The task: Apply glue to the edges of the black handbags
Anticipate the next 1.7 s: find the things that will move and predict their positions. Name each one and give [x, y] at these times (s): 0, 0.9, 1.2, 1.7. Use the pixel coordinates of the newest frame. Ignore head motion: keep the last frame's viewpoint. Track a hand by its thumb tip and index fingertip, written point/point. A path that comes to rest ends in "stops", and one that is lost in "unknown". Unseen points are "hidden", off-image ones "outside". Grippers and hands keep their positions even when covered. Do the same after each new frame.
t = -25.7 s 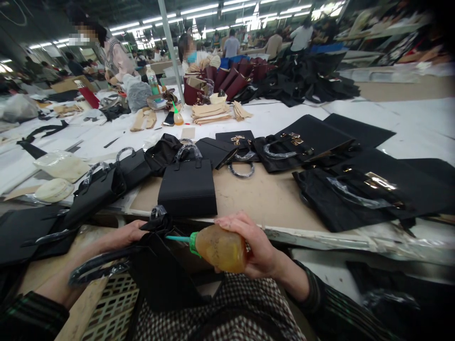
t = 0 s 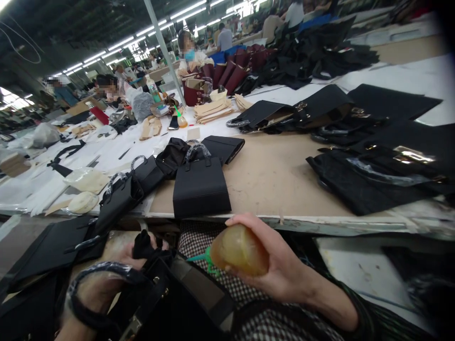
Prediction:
glue squeeze bottle with green nozzle: [237, 251] [230, 241] [237, 251] [236, 249]
black handbag with plastic-wrapped handles: [171, 303] [182, 309] [182, 310] [183, 315]
left hand: [162, 253]/[158, 255] [185, 257]/[188, 249] stops
right hand: [228, 269]/[228, 227] [224, 256]/[222, 228] [232, 267]/[228, 239] [231, 267]/[228, 236]

